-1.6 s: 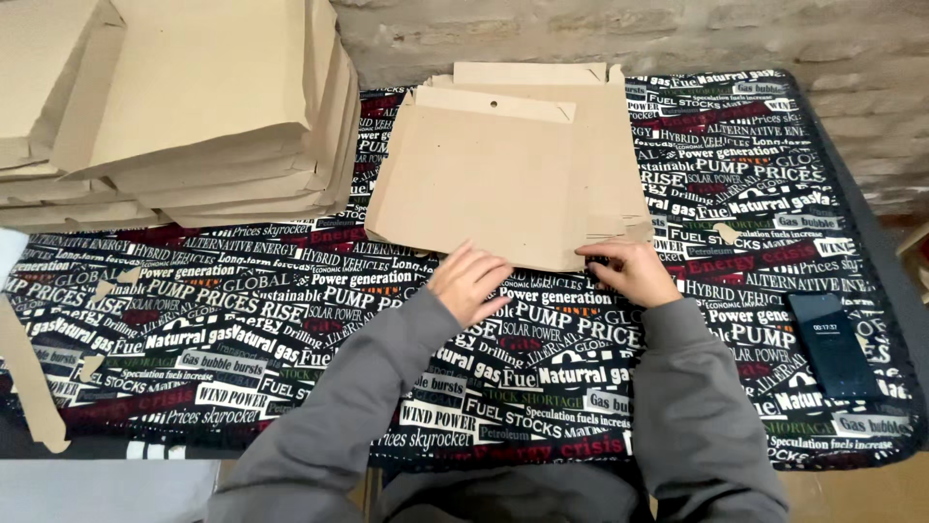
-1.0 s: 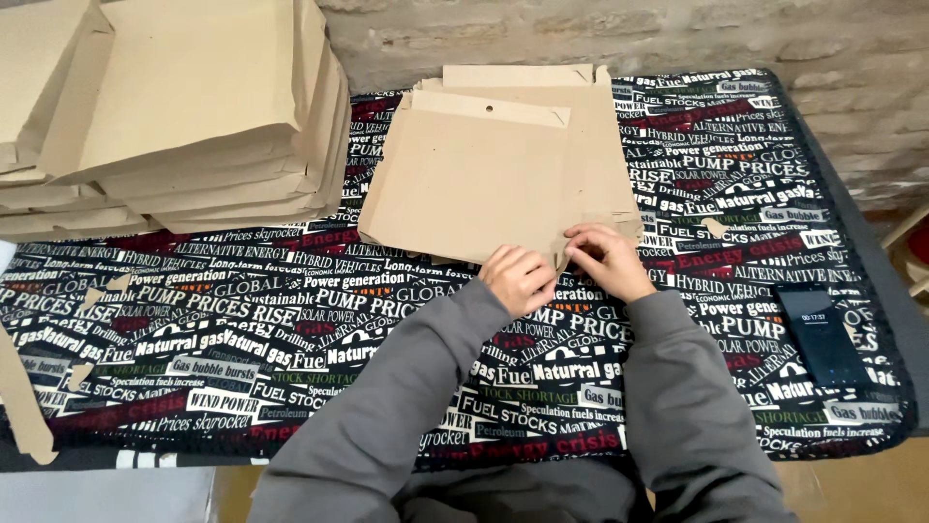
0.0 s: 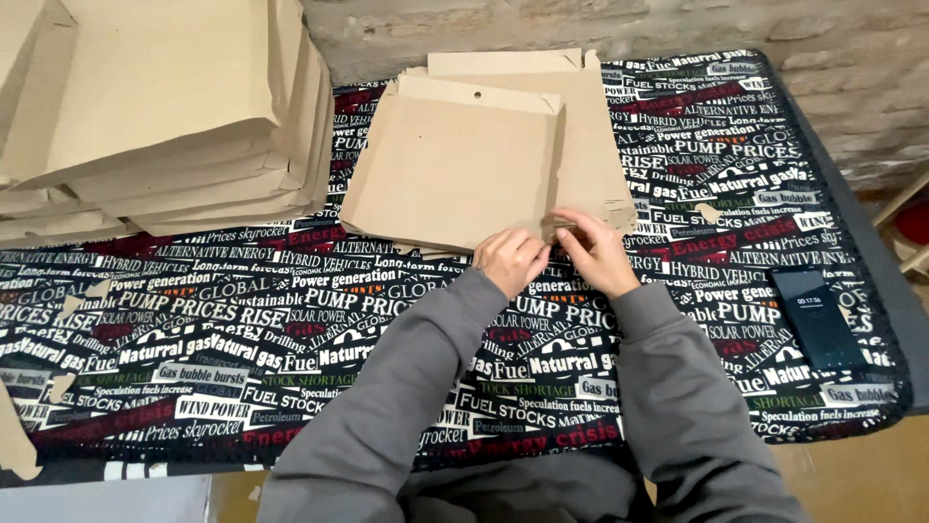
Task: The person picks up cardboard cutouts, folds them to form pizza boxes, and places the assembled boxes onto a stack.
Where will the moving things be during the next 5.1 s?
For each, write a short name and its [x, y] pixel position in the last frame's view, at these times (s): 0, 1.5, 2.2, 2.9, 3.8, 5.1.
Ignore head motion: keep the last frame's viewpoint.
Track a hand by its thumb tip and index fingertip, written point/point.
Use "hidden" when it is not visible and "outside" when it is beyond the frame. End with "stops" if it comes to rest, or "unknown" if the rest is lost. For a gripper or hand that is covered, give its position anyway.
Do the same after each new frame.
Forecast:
brown cardboard box base with a round hole: [456, 167] [465, 166] [479, 171] [479, 171] hidden hidden
brown cardboard box lid: [160, 80] [160, 80] [160, 80] [166, 16] [491, 143] [486, 164]
left hand: [549, 245]/[538, 251] [562, 258]/[535, 257] [373, 140]/[334, 111] [193, 9]/[150, 44] [361, 197]/[343, 178] [404, 213]/[380, 204]
right hand: [556, 232]/[547, 211] [563, 236]/[557, 247] [595, 213]/[595, 233] [607, 209]/[602, 221] [616, 196]/[622, 170] [554, 186]/[583, 181]

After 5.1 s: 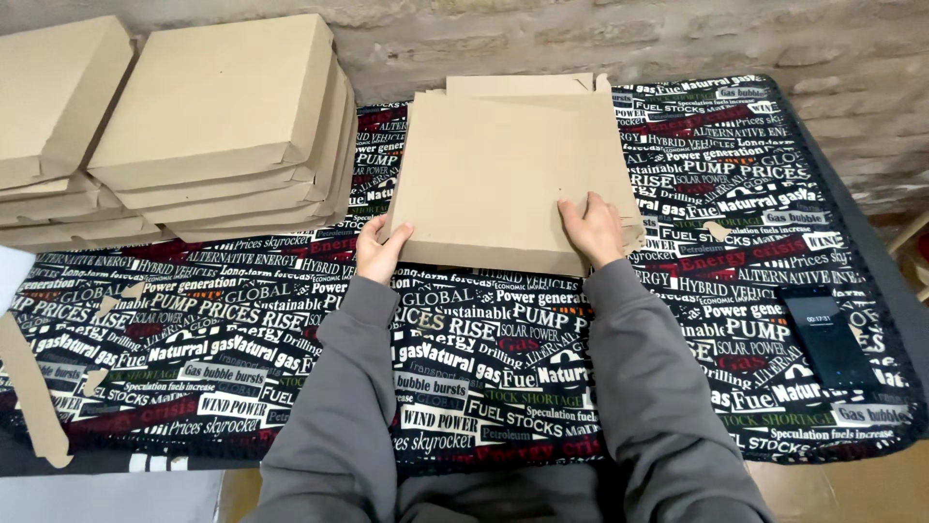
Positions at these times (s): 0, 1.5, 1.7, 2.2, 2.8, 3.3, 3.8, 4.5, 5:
brown cardboard box lid: [496, 177] [500, 175] [500, 181] [498, 176] [291, 104] [213, 93] [205, 84] [206, 104] [208, 121]
left hand: [418, 223]/[395, 214] [430, 267]/[388, 191] [418, 252]/[389, 193] [430, 265]/[380, 188] [211, 213]/[144, 148] [143, 184]/[40, 173] [203, 168]/[185, 134] [220, 197]/[214, 141] [235, 206]/[218, 192]
right hand: [562, 199]/[591, 195] [592, 214]/[602, 188] [594, 215]/[603, 188] [596, 212]/[607, 175] [392, 189]/[421, 86] [285, 168]/[318, 108] [307, 177]/[324, 129] [372, 73]/[371, 80] [317, 33]/[350, 24]

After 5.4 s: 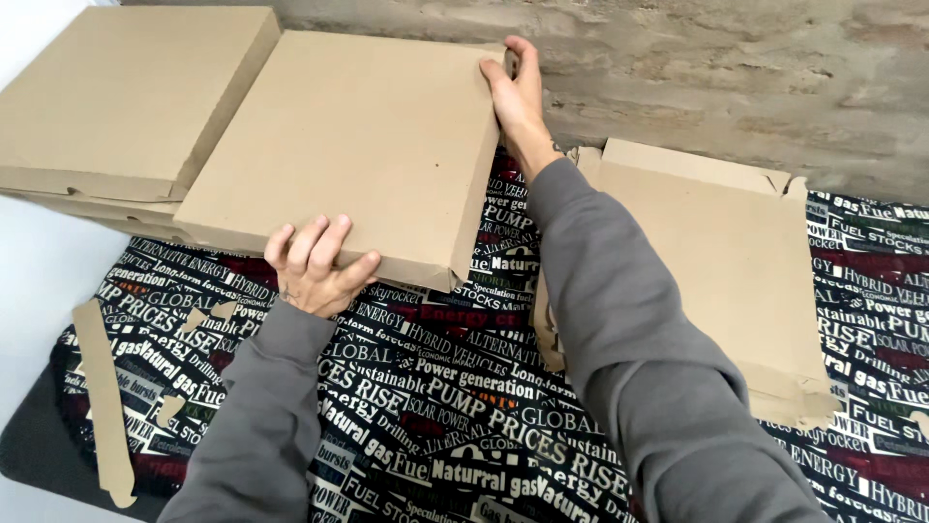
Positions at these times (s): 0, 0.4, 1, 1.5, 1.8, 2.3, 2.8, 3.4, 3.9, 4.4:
brown cardboard box lid: [353, 148] [353, 146] [348, 137] [356, 131] [385, 143] [403, 157] [396, 181] [395, 186] [392, 188] [379, 182]
left hand: [378, 273]/[373, 250] [368, 277]/[363, 243] [375, 267]/[365, 233] [297, 222]/[239, 157] [309, 235]/[259, 198] [248, 73]/[265, 66] [250, 55]/[252, 71] [218, 60]/[233, 67] [192, 67]/[228, 61] [175, 61]/[212, 35]
right hand: [486, 62]/[505, 39] [491, 50]/[511, 41] [490, 40]/[482, 36] [489, 54]/[501, 32] [497, 47]/[500, 43] [522, 55]/[514, 29] [510, 55]/[502, 26] [507, 48]/[504, 17] [506, 45]/[502, 17] [501, 52]/[497, 27]

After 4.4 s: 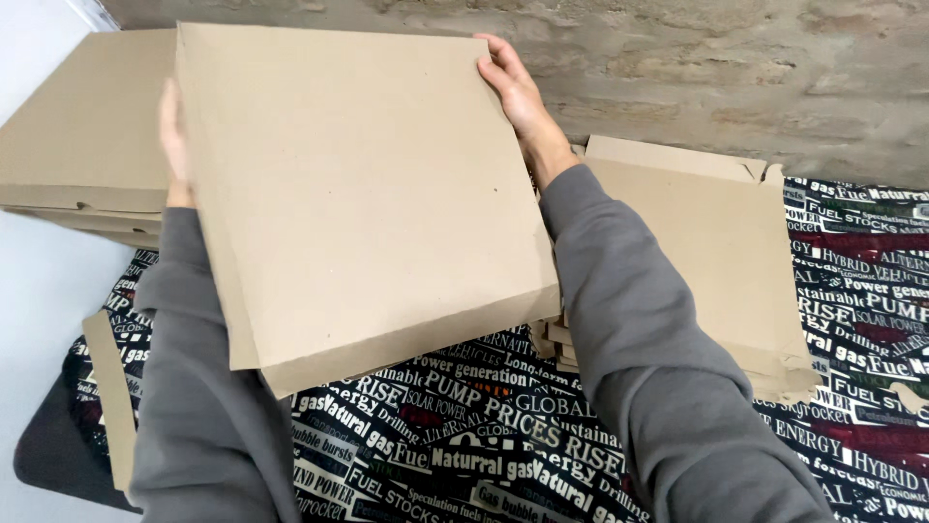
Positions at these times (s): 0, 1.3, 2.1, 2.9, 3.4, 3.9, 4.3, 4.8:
brown cardboard box lid: [370, 189] [361, 151] [358, 134] [348, 131] stops
brown cardboard box lid: [697, 250] [697, 250] [697, 250] [697, 250] [693, 257] [687, 288] [678, 297] [680, 304]
left hand: [172, 83]/[206, 57] [267, 247]/[236, 188] [291, 219]/[232, 187] [360, 234]/[315, 203] [537, 301]/[537, 293] [556, 337]/[556, 333] [567, 358]/[564, 352] [580, 372]/[576, 350]
right hand: [480, 60]/[475, 37] [508, 58]/[525, 46] [432, 236]/[428, 175] [499, 238]/[492, 171] [694, 351]/[687, 312] [661, 357]/[658, 348] [653, 368]/[655, 360] [648, 378]/[646, 370]

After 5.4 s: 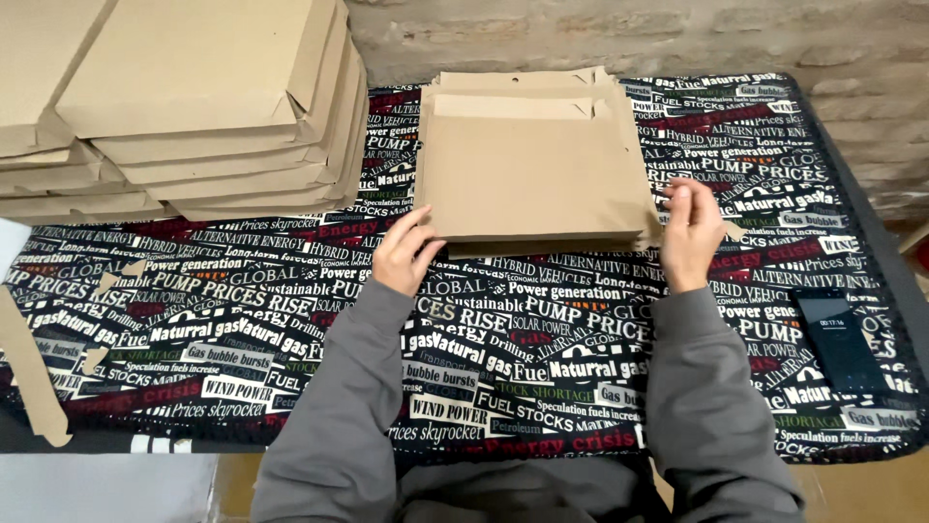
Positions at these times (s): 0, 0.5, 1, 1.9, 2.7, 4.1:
brown cardboard box lid: [530, 167] [545, 249] [537, 282] [530, 284] [257, 61] [181, 34]
brown cardboard box base with a round hole: [520, 86] [520, 86] [520, 86] [520, 86] [520, 86] [521, 167]
left hand: [444, 238]/[438, 235] [389, 311]/[385, 311] [396, 362]/[393, 359] [405, 370]/[404, 369] [140, 181]/[125, 176] [426, 204]/[426, 203]
right hand: [686, 187]/[672, 180] [688, 190]/[675, 187] [677, 190]/[663, 200] [656, 197]/[649, 200] [618, 209]/[610, 204] [563, 249]/[565, 220]

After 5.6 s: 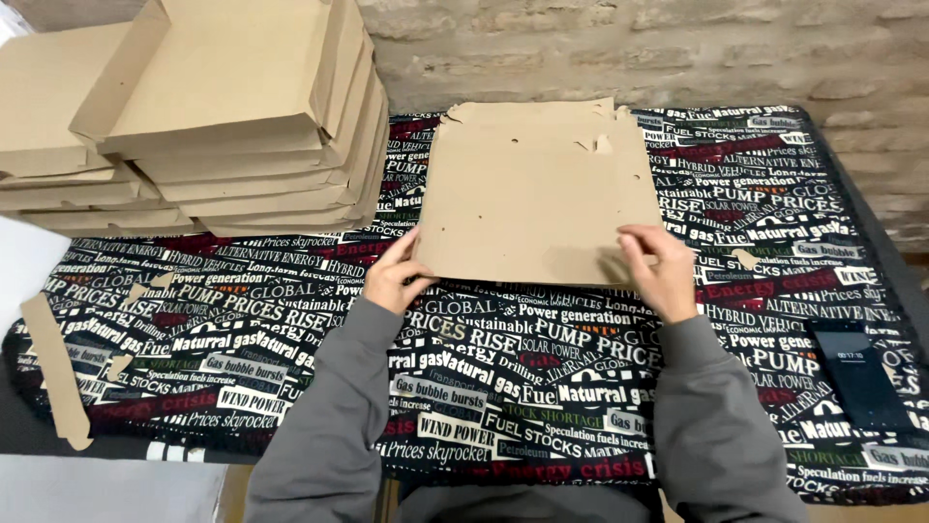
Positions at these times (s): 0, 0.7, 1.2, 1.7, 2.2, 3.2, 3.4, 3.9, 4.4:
brown cardboard box lid: [218, 73] [218, 73] [218, 73] [218, 73] [218, 73] [230, 66] [291, 32] [554, 91] [559, 138]
brown cardboard box base with a round hole: [537, 200] [565, 267] [560, 270] [561, 273] [527, 198] [515, 203] stops
left hand: [438, 275]/[436, 272] [430, 300]/[431, 291] [432, 303]/[432, 293] [439, 308]/[437, 299] [444, 278]/[439, 269] [302, 87]/[313, 93] [376, 70]/[356, 34] [406, 182]/[374, 137] [447, 230]/[439, 221]
right hand: [624, 237]/[619, 231] [721, 221]/[714, 211] [720, 222]/[698, 216] [718, 225]/[694, 214] [685, 220]/[678, 211] [647, 235]/[640, 225] [649, 232]/[644, 221] [684, 241]/[660, 195] [649, 225]/[641, 217]

